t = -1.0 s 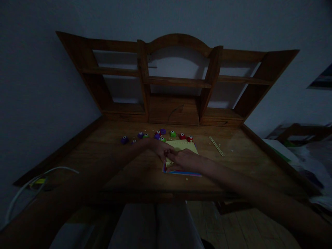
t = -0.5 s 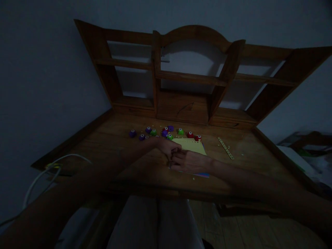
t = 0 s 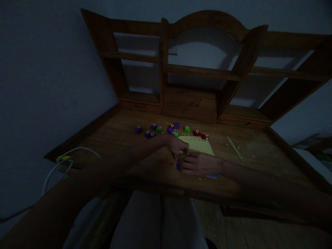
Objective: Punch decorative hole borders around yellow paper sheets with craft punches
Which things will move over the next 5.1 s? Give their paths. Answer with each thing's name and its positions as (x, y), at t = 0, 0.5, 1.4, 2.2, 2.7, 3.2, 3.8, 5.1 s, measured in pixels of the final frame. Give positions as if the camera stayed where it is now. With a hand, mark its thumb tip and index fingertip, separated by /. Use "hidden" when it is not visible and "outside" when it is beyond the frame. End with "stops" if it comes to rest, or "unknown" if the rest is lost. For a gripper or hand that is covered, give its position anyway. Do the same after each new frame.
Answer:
punched yellow paper strip: hidden hidden hidden (192, 175) (192, 177) (193, 177) (197, 173) (203, 182)
left hand: (180, 163)/(185, 156) (177, 163)/(185, 154) (178, 164)/(184, 154) (178, 164)/(184, 153) (181, 165)/(184, 154) (192, 163)/(186, 154) stops
right hand: (187, 170)/(183, 170) (197, 173)/(186, 167) unknown

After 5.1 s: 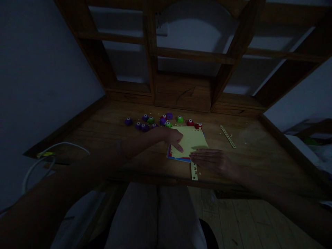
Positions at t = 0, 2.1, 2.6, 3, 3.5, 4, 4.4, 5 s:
yellow paper sheet with punched border: (189, 141) (192, 142) (192, 142) (190, 143) (190, 143) (193, 136) (188, 141) (189, 141)
punched yellow paper strip: (194, 170) (209, 175) (220, 178) (230, 135) (232, 135) stops
left hand: (184, 153)/(178, 144) (192, 156)/(180, 143) (195, 157)/(180, 144) (183, 138)/(179, 131) (182, 136)/(182, 128) (174, 152)/(187, 146) (178, 157)/(184, 155) (184, 150)/(182, 151)
right hand: (203, 166)/(192, 162) (215, 171)/(205, 166) (226, 171)/(219, 166) (235, 136)/(236, 129) (214, 122)/(213, 118) (215, 151)/(203, 141) (204, 156)/(197, 151) (197, 153)/(198, 153)

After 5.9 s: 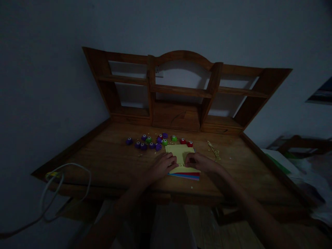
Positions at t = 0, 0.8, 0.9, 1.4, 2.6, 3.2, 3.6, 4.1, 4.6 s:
left hand: (178, 166)/(175, 166) (176, 168)/(185, 169) (175, 168)/(185, 169) (173, 168)/(184, 169) (168, 178)/(176, 169) (167, 158)/(169, 157) (171, 164)/(172, 158) stops
right hand: (187, 166)/(187, 166) (188, 166)/(189, 150) (188, 167)/(189, 150) (193, 167)/(194, 152) (196, 167)/(197, 155) (178, 166)/(178, 159) (170, 170)/(171, 167) (171, 170)/(169, 168) (172, 171)/(170, 170)

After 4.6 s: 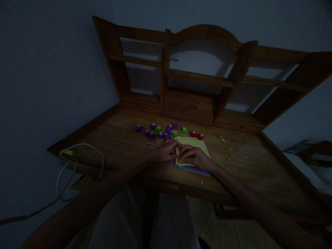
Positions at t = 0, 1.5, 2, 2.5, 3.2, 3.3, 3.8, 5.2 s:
punched yellow paper strip: hidden hidden hidden hidden (192, 165) (190, 162) (195, 171) (199, 176)
right hand: (183, 163)/(180, 162) (188, 164)/(185, 162) (190, 165)/(187, 163) (193, 165)/(190, 164) (196, 166)/(191, 159) (196, 165)/(191, 158) (198, 165)/(193, 156) (203, 164)/(200, 161)

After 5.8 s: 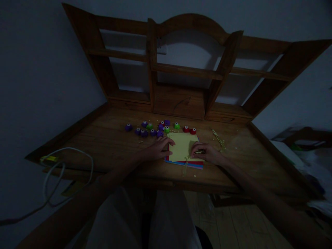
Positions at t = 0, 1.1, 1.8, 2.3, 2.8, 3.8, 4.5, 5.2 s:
yellow paper sheet with punched border: (183, 147) (182, 146) (185, 147) (191, 151) (197, 161) (197, 186) (204, 192) (206, 202)
punched yellow paper strip: (186, 164) (192, 173) (194, 171) (210, 175) (184, 175) (181, 161) hidden hidden
left hand: (172, 153)/(174, 147) (171, 153)/(174, 147) (180, 161)/(180, 144) (190, 157)/(194, 144) (191, 163)/(190, 151) (166, 172)/(160, 170) (196, 182)/(204, 183) (180, 189)/(183, 179)
right hand: (193, 157)/(192, 157) (198, 159)/(194, 155) (202, 155)/(202, 154) (209, 153)/(205, 147) (210, 157)/(210, 137) (226, 176)/(219, 174) (222, 184)/(214, 182) (226, 178)/(222, 177)

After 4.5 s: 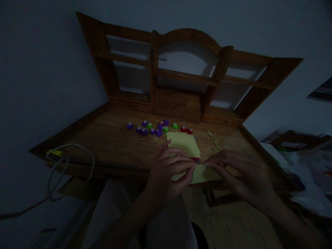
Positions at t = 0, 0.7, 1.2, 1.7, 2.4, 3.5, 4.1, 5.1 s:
yellow paper sheet with punched border: (200, 174) (202, 182) (214, 181) (215, 199) (197, 179) (194, 177) stops
punched yellow paper strip: hidden hidden hidden (187, 195) hidden hidden (186, 175) hidden
left hand: (194, 167)/(200, 167) (180, 174)/(183, 166) (195, 168)/(190, 153) (204, 166)/(201, 169) (202, 148)/(203, 154) (196, 149)/(196, 153) (193, 154)/(194, 158) unknown
right hand: (214, 167)/(208, 166) (217, 163)/(215, 163) (208, 163)/(207, 165) (207, 168)/(204, 173) (207, 148)/(206, 157) (206, 148)/(202, 155) stops

